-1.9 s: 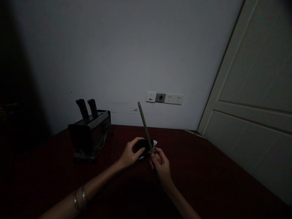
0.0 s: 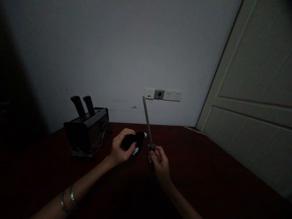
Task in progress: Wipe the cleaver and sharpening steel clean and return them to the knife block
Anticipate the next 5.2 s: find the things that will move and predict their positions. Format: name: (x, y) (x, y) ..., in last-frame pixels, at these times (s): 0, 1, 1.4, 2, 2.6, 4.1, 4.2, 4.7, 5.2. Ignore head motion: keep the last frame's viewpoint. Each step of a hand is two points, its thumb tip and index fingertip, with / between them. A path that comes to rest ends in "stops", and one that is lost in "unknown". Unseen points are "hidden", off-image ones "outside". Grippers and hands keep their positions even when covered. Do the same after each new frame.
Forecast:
sharpening steel with black handle: (150, 133) (150, 133) (147, 134) (149, 134) (147, 129) (152, 133) (151, 133) (142, 120) (130, 109)
black and white cloth: (135, 142) (144, 146) (144, 146) (144, 146) (146, 144) (140, 164) (138, 168) hidden hidden
left hand: (135, 144)/(136, 138) (144, 152)/(150, 145) (145, 144)/(146, 138) (147, 146)/(141, 140) (146, 148)/(146, 140) (146, 169)/(148, 164) (144, 153)/(146, 160) (135, 164)/(145, 167) (128, 158)/(126, 167)
right hand: (151, 151)/(151, 152) (152, 150)/(152, 149) (151, 153)/(149, 154) (151, 152)/(152, 153) (152, 151)/(153, 149) (153, 149)/(152, 149) (152, 148)/(150, 149) (142, 133)/(142, 136) (128, 115)/(127, 124)

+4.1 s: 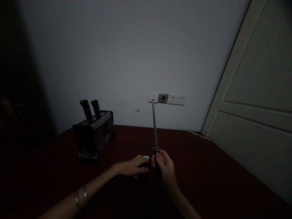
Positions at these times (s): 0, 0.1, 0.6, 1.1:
sharpening steel with black handle: (156, 137) (155, 137) (146, 125) (135, 115)
left hand: (149, 173)/(151, 168) (147, 157)/(149, 164) (138, 167)/(148, 171) (133, 161)/(131, 169)
right hand: (156, 153)/(155, 153) (155, 152)/(154, 153) (145, 137)/(146, 140) (133, 120)/(132, 129)

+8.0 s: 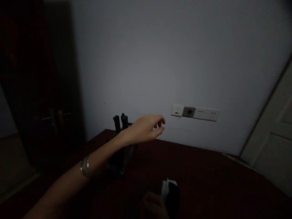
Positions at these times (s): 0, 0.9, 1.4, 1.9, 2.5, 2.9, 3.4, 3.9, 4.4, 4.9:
black and white cloth: (170, 196) (183, 196) (225, 200) (241, 200) (248, 208) (241, 203) (246, 210) outside outside outside
left hand: (163, 129)/(164, 126) (183, 193)/(180, 192) (216, 191)/(213, 180) (215, 181)/(213, 180) (228, 194)/(227, 196) (224, 185)/(222, 182) (234, 194)/(229, 192) outside outside outside
right hand: (146, 199)/(143, 206) (218, 218)/(214, 214) (253, 217)/(234, 208) (261, 216)/(253, 207) (268, 212)/(268, 218) (264, 210)/(261, 210) (272, 205)/(261, 204) outside outside outside

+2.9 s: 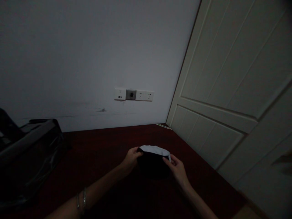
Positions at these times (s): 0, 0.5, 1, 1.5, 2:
black and white cloth: (153, 161) (157, 163) (180, 184) (187, 186) (186, 190)
left hand: (145, 154)/(145, 151) (150, 157)/(149, 156) (169, 180)/(165, 189) outside/(190, 199) outside/(193, 207)
right hand: (164, 158)/(163, 158) (168, 152)/(165, 153) (178, 162)/(180, 166) (191, 169)/(188, 165) (185, 184)/(180, 167)

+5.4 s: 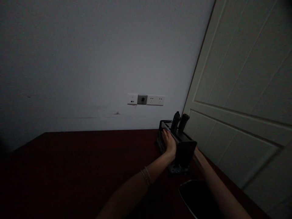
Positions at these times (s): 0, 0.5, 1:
sharpening steel with black handle: (175, 123) (176, 124) (174, 130)
black knife block with knives: (177, 147) (177, 149) (173, 158)
left hand: (168, 132)/(164, 130) (162, 136)/(164, 133) (138, 161)/(143, 158)

